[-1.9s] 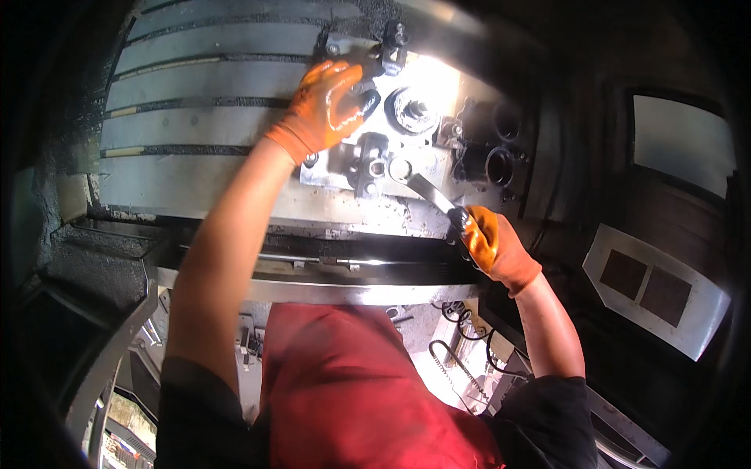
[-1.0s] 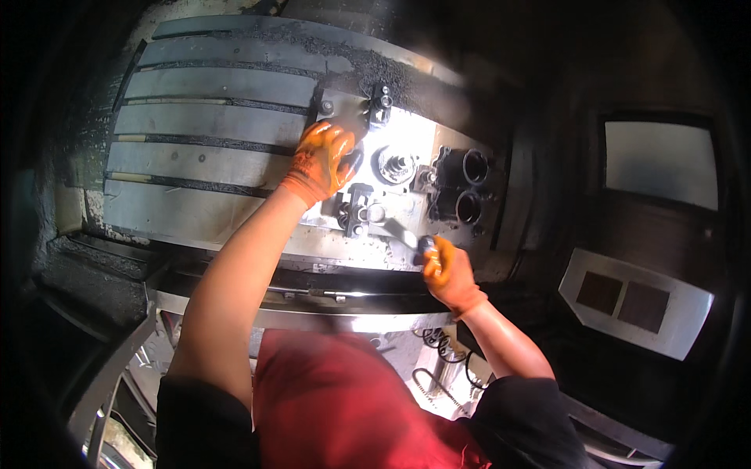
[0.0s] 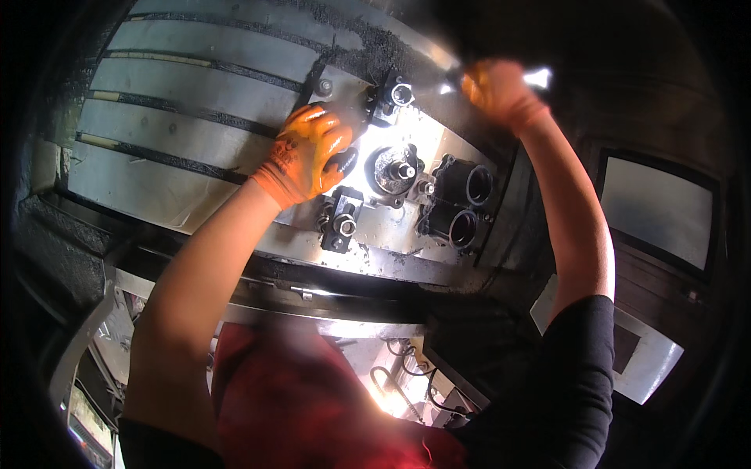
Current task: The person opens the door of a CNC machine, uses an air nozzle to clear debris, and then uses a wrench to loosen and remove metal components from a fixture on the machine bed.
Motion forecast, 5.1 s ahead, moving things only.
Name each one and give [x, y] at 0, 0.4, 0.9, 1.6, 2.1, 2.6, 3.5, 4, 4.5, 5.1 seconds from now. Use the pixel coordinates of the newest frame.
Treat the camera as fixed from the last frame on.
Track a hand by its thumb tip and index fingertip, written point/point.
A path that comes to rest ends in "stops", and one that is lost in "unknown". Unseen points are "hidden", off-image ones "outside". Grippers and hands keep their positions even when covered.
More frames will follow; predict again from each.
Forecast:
long steel combination wrench: [472, 84] [473, 108] [476, 128] [464, 83] [472, 101] [464, 139] [499, 158] [420, 254] [421, 255] [435, 244]
steel clamp hex nut: [345, 226] [345, 226] [345, 226] [345, 226] [345, 226] [345, 226] [345, 226] [344, 222] [347, 212] [353, 213]
left hand: [335, 165]/[345, 140] [336, 164]/[347, 141] [336, 158]/[345, 135] [332, 165]/[342, 143] [329, 154]/[343, 137] [338, 157]/[344, 138] [334, 158]/[344, 144] [329, 147]/[333, 129] [339, 145]/[351, 123] [348, 152]/[348, 137]
right hand: [463, 85]/[466, 75] [459, 109]/[463, 108] [464, 126]/[465, 123] [449, 87]/[454, 79] [480, 109]/[489, 101] [470, 151]/[477, 153] [497, 192]/[494, 200] [428, 273]/[441, 265] [429, 278]/[436, 271] [446, 269]/[448, 256]

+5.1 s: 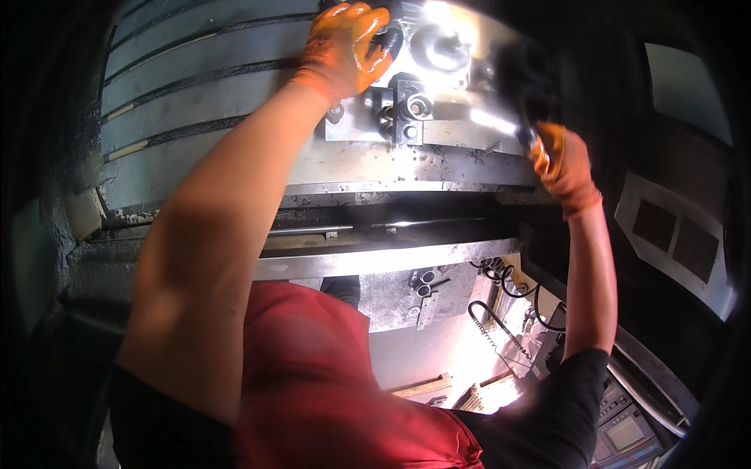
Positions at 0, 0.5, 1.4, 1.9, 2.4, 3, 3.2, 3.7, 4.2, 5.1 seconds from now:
long steel combination wrench: [513, 129] [497, 169] [545, 53] [504, 5] [512, 3] [511, 22] [496, 19] [505, 10] [510, 18] [509, 51]
left hand: [389, 45]/[383, 29] [386, 48]/[379, 27] [383, 60]/[388, 38] [375, 62]/[382, 38] [378, 48]/[375, 24] [381, 58]/[382, 33] [382, 45]/[386, 25] [361, 43]/[369, 16] [365, 37]/[379, 14] [375, 54]/[378, 38]
right hand: [532, 154]/[530, 140] [513, 201]/[524, 200] [565, 84]/[570, 93] [535, 15]/[536, 10] [545, 16]/[553, 23] [575, 22]/[565, 27] [590, 41]/[580, 48] [594, 61]/[593, 63] [561, 68]/[566, 71] [569, 85]/[560, 85]

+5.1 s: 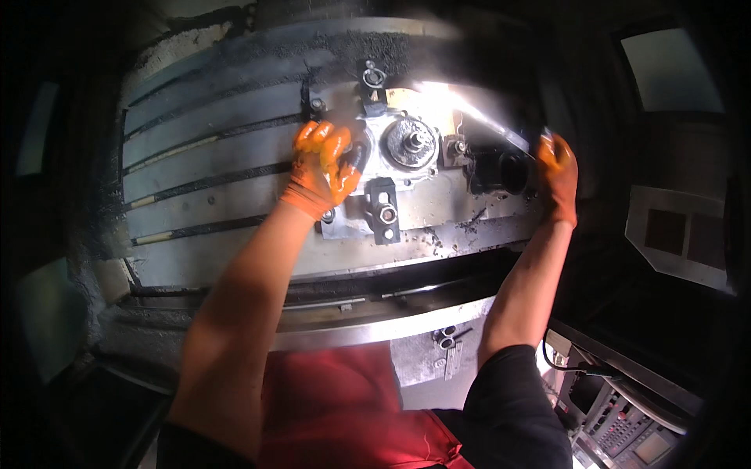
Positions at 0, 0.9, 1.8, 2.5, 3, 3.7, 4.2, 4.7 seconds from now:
long steel combination wrench: [479, 115] [474, 221] [495, 219] [469, 251] [508, 119] [464, 73] [478, 81] [465, 71]
steel clamp hex nut: [387, 213] [387, 209] [410, 181] [412, 187] [388, 213] stops
left hand: [351, 157]/[350, 143] [349, 192]/[336, 162] [553, 313]/[563, 287] [507, 344]/[519, 325] [357, 181]/[342, 156] [347, 137]/[339, 121] [351, 136]/[338, 111] [341, 132]/[323, 113]
right hand: [541, 135]/[534, 136] [440, 220]/[449, 217] [483, 258]/[491, 253] [455, 282]/[466, 281] [513, 138]/[514, 132] [460, 67]/[470, 72] [540, 80]/[538, 85] [556, 79]/[552, 90]

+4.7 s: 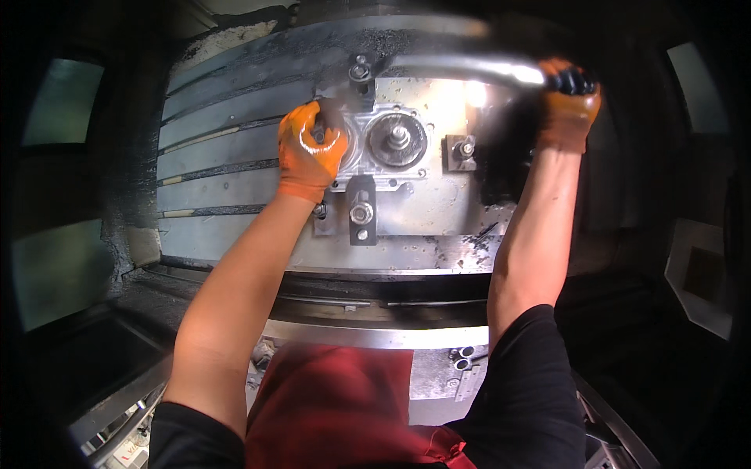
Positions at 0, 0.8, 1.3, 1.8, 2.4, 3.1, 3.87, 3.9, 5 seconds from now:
long steel combination wrench: [481, 66] [497, 58] [471, 84] [460, 236] [456, 268] [446, 279] [430, 285] [429, 284] [501, 72]
steel clamp hex nut: [359, 73] [366, 61] [361, 80] [360, 73] [360, 73] [360, 73] [360, 73] [360, 73] [376, 69]
left hand: [338, 128]/[321, 108] [346, 112]/[330, 95] [340, 142]/[329, 126] [350, 126]/[332, 107] [442, 383]/[460, 369] [468, 387]/[489, 379] [438, 389]/[463, 380] [426, 373]/[449, 358] [357, 129]/[347, 120]
right hand: [586, 74]/[581, 87] [563, 70]/[557, 71] [494, 70]/[505, 65] [457, 245]/[475, 245] [452, 281]/[461, 281] [412, 293]/[421, 294] [408, 305]/[419, 291] [415, 301]/[426, 288] [505, 79]/[522, 77]

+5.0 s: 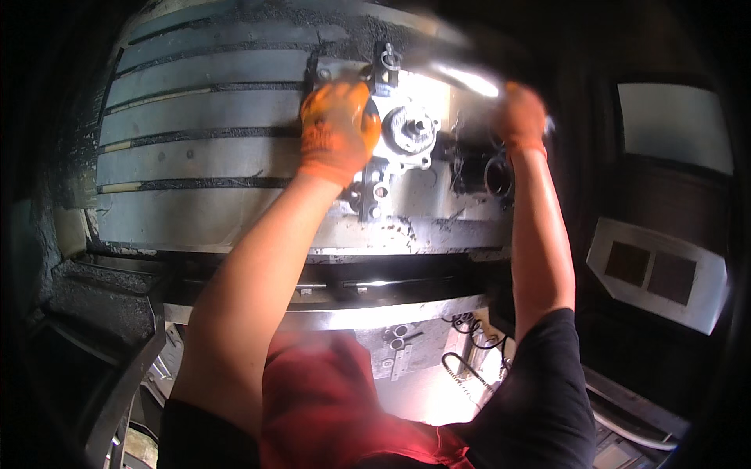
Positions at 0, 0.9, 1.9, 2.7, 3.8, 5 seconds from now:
long steel combination wrench: [483, 86] [502, 67] [380, 245] [365, 247] [481, 125] [268, 200]
small nut for round retaining disc: [415, 128] [415, 128] [415, 128] [418, 127] [393, 119] [411, 129]
left hand: [366, 112]/[358, 101] [351, 118]/[344, 108] [316, 295]/[320, 260] [358, 310]/[363, 309] [549, 204]/[553, 186] [226, 286]/[236, 265]
right hand: [487, 93]/[499, 93] [498, 84]/[507, 85] [379, 246]/[360, 255] [344, 231]/[342, 270] [496, 131]/[496, 130] [255, 169]/[235, 198]

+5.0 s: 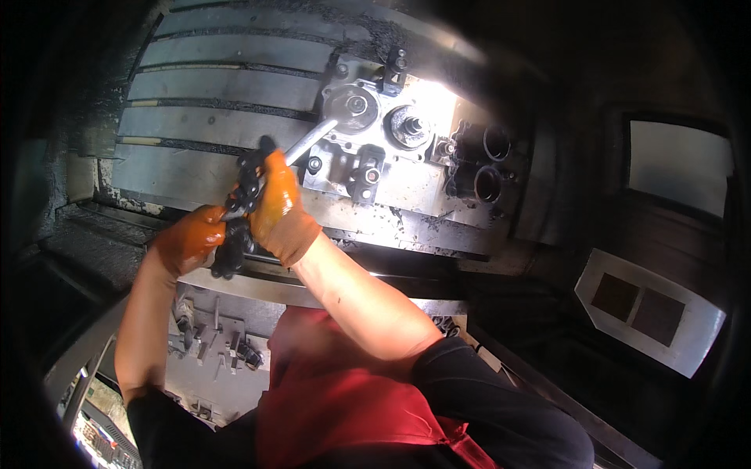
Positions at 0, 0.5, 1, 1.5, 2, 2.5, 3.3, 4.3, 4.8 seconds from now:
long steel combination wrench: [279, 164] [296, 184] [373, 204] [448, 101] [455, 126] [431, 119] stops
left hand: [226, 229]/[238, 217] [267, 252]/[276, 250] [406, 289]/[409, 284] [440, 241]/[439, 200] [362, 124]/[344, 100] [348, 146]/[337, 114] [348, 149]/[335, 107] [327, 202]/[318, 167] [371, 114]/[350, 100]
right hand: [274, 136]/[252, 157] [269, 166]/[274, 194] [377, 233]/[365, 216] [468, 102]/[473, 88] [446, 127]/[458, 132] [423, 134]/[456, 109] [424, 132]/[449, 111] [425, 129]/[438, 114] [415, 134]/[433, 127]

